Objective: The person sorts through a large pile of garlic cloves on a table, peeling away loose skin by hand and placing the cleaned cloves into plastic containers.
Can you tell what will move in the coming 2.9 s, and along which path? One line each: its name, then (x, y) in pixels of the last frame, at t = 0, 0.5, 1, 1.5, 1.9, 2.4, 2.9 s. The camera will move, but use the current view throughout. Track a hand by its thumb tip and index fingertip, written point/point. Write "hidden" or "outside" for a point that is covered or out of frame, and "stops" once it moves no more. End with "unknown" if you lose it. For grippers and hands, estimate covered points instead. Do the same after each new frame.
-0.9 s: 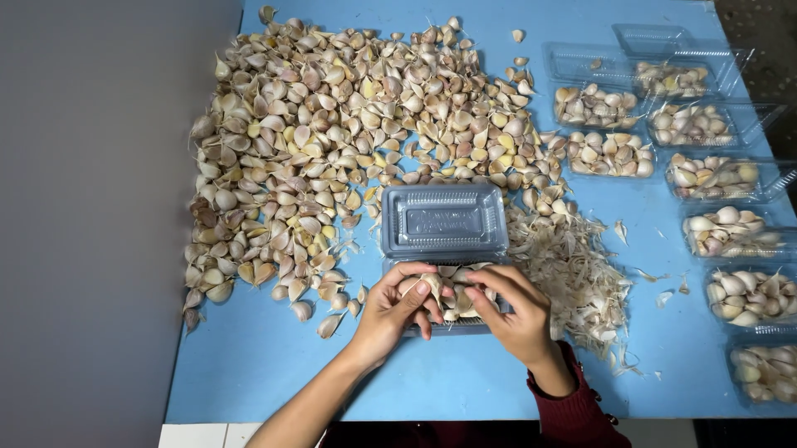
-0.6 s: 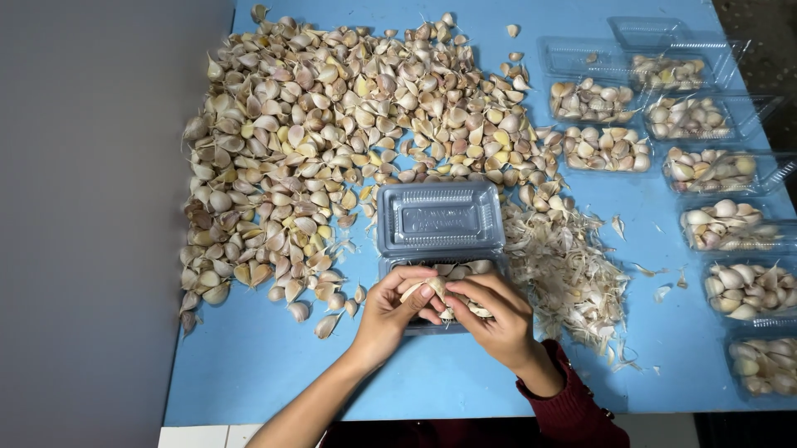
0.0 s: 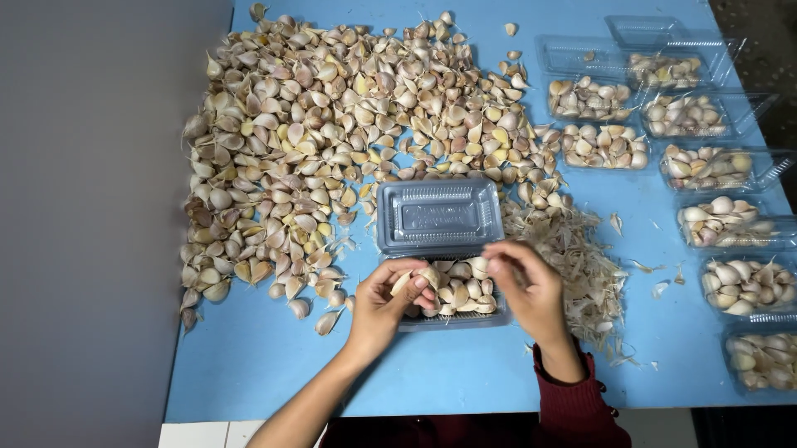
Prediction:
plump pale garlic clove: (427, 276) (439, 280) (435, 295) hidden hidden hidden hidden
slender cream garlic clove: (401, 283) (389, 267) (376, 251) (424, 286) (437, 278) hidden hidden
left hand: (423, 280)/(425, 265) (393, 261)/(405, 253) (374, 265)/(385, 228) (419, 295)/(424, 277) (430, 282)/(438, 272) (414, 273)/(427, 267) (412, 274)/(427, 268)
right hand: (494, 264)/(488, 249) (446, 289)/(444, 267) (437, 297)/(437, 301) (466, 280)/(462, 264) (475, 274)/(471, 253) (476, 275)/(467, 271) (467, 285)/(460, 281)

